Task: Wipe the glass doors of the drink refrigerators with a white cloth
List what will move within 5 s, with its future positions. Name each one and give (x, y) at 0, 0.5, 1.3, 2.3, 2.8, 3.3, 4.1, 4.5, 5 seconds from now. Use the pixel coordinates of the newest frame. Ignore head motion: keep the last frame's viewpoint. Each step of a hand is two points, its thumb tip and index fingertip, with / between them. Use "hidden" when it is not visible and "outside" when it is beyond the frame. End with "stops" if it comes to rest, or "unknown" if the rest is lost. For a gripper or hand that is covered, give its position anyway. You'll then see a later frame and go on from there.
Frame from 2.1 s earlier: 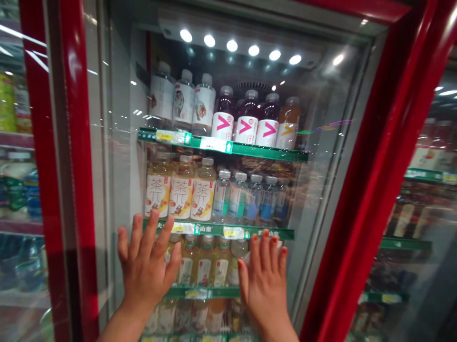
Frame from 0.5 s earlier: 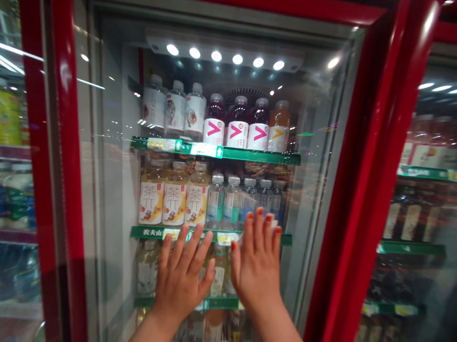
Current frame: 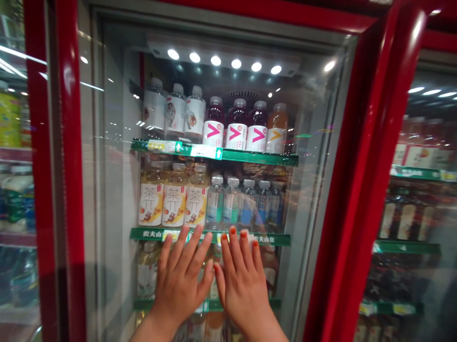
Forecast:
white cloth: (246, 239) (247, 255) (245, 230) (186, 235) (129, 252) (120, 259) (189, 250) (169, 231) (181, 226)
left hand: (209, 260)/(210, 239) (188, 256)/(189, 235) (179, 260)/(177, 236) (143, 281)/(116, 261) (124, 316)/(83, 292) (118, 328)/(83, 299) (194, 309)/(188, 256) (200, 257)/(180, 232) (207, 265)/(192, 224)
right hand: (230, 258)/(237, 234) (229, 264)/(236, 241) (219, 243)/(230, 219) (172, 254)/(175, 227) (126, 279)/(100, 258) (112, 291)/(88, 270) (190, 281)/(196, 238) (237, 253)/(243, 229) (244, 263)/(248, 245)

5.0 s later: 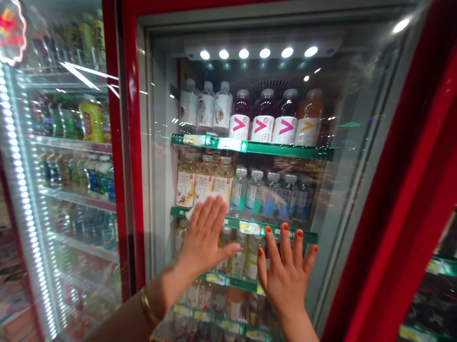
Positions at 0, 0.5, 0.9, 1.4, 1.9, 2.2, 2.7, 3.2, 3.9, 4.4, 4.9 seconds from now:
white cloth: (208, 206) (217, 211) (242, 197) (260, 210) (265, 230) (206, 184) (189, 188) (169, 209) (214, 256) (241, 254) (256, 237)
left hand: (229, 242)/(217, 206) (231, 242)/(233, 211) (250, 236)/(253, 204) (262, 241)/(273, 215) (266, 255)/(284, 235) (230, 218)/(226, 190) (212, 216)/(200, 191) (197, 233)/(181, 211) (222, 271)/(224, 250) (250, 281)/(268, 259) (260, 262)/(282, 248)
right hand: (263, 248)/(268, 231) (269, 250)/(283, 233) (273, 252)/(298, 237) (273, 255)/(306, 243) (279, 256)/(302, 241) (264, 254)/(297, 240) (272, 254)/(296, 240) (273, 257)/(296, 241) (274, 263)/(298, 250) (280, 291)/(311, 288) (277, 295)/(305, 281)

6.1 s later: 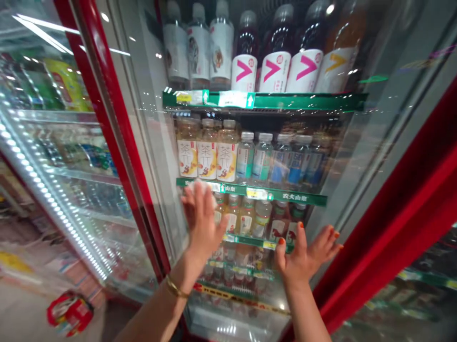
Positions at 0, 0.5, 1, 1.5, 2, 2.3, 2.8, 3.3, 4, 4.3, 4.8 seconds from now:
white cloth: (200, 194) (238, 222) (260, 235) (265, 237) (284, 241) (312, 245) (214, 192) (200, 210) (161, 177) (183, 206) (186, 189)
left hand: (221, 219)/(206, 196) (245, 246)/(236, 221) (260, 250)/(269, 232) (267, 250)/(283, 233) (279, 254)/(304, 248) (298, 263)/(327, 255) (224, 217)/(215, 194) (219, 225)/(208, 203) (199, 198)/(177, 178) (204, 215)/(191, 195) (214, 207)/(201, 184)
right hand: (280, 239)/(300, 224) (286, 241)/(300, 225) (290, 248)/(300, 227) (292, 256)/(319, 243) (306, 285)/(332, 260) (321, 305)/(352, 285) (242, 215)/(247, 193) (234, 206)/(233, 185) (231, 206)/(234, 184) (233, 205)/(234, 184) (256, 211)/(265, 189)

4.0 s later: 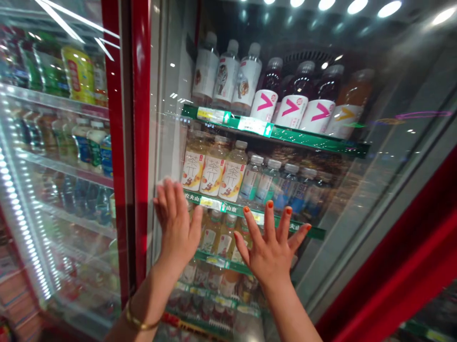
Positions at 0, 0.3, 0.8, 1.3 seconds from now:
white cloth: (167, 189) (183, 224) (192, 206) (200, 196)
left hand: (202, 217)/(186, 193) (203, 235)/(196, 213) (218, 229)/(211, 204) (228, 226)/(224, 201)
right hand: (235, 229)/(247, 209) (238, 229)/(247, 209) (262, 238)/(279, 219) (273, 240)/(285, 221)

